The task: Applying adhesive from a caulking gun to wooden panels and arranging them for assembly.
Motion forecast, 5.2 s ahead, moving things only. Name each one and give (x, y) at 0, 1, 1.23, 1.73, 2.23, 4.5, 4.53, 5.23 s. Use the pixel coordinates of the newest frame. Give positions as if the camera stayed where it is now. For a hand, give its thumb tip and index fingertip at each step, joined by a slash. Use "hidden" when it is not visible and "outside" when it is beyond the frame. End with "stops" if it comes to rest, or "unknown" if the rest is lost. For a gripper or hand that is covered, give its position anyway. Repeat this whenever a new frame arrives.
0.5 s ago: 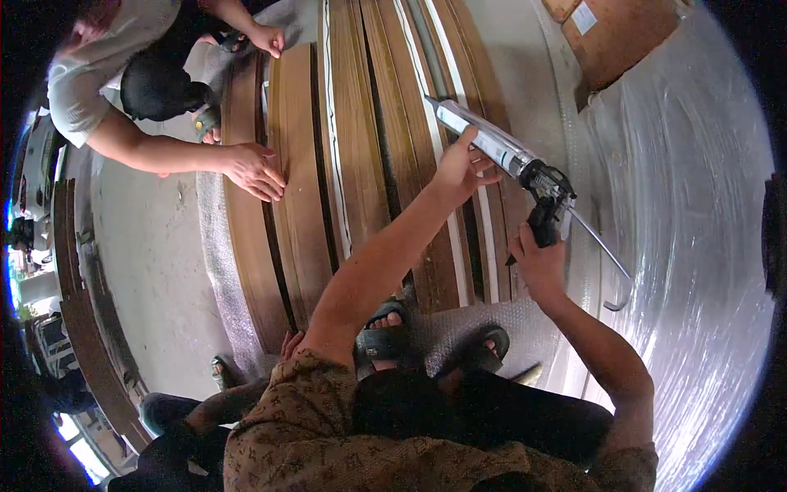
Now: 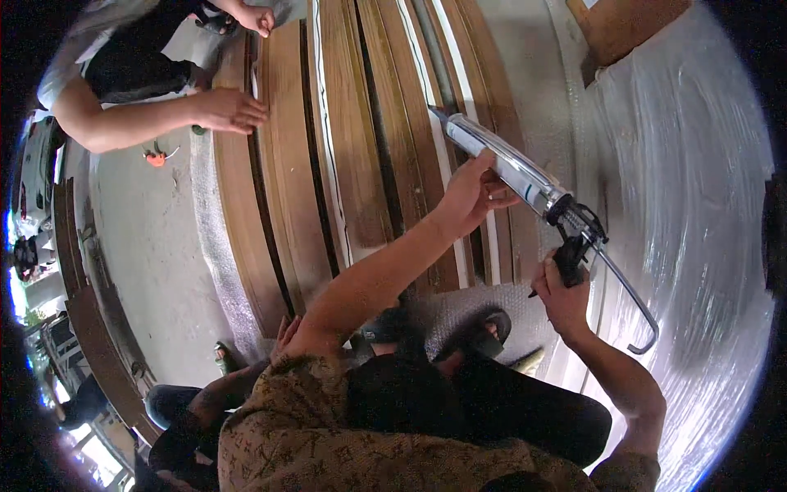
silver caulking gun with black handle: (539, 193) (540, 318) (536, 339) (526, 375) (526, 387) (473, 1) (475, 1) (487, 21)
left hand: (486, 151)/(502, 159) (499, 272)/(513, 273) (500, 297)/(515, 298) (494, 330)/(514, 331) (492, 344)/(512, 346) outside outside (470, 3)/(475, 12)
right hand: (537, 271)/(540, 258) (530, 397)/(539, 381) (533, 401)/(536, 398) (522, 432)/(527, 428) (554, 463)/(528, 437) (454, 50)/(452, 43) (454, 52)/(452, 46) (468, 80)/(468, 62)

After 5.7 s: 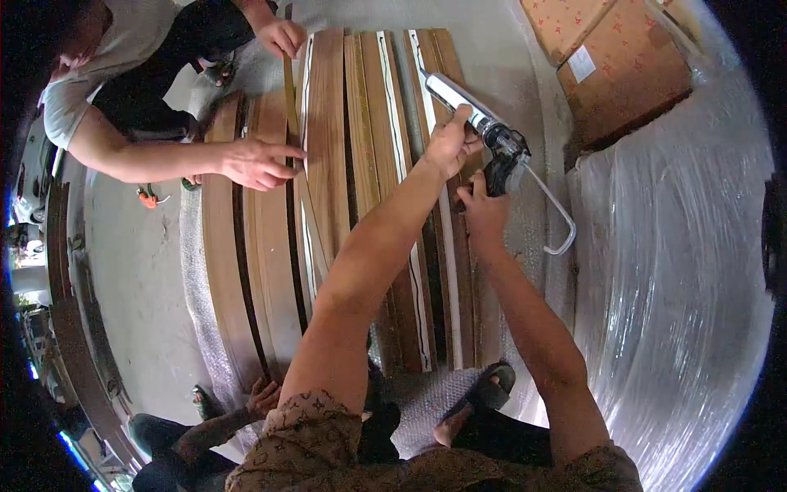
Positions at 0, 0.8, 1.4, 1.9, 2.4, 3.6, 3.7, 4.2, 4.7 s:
silver caulking gun with black handle: (484, 124) (504, 177) (514, 224) (508, 276) (502, 330) (491, 420) (498, 430) (495, 452) (500, 460)
left hand: (468, 104)/(476, 115) (490, 157)/(499, 165) (494, 199)/(504, 205) (486, 250)/(490, 263) (484, 301)/(488, 312) (476, 407)/(482, 403) (485, 417)/(489, 415) (489, 459)/(485, 447) (490, 455)/(491, 452)
right hand: (462, 189)/(463, 181) (473, 252)/(485, 241) (488, 311)/(492, 299) (471, 345)/(475, 343) (469, 383)/(474, 383) (468, 466)/(463, 472) (474, 471)/(470, 479) outside outside

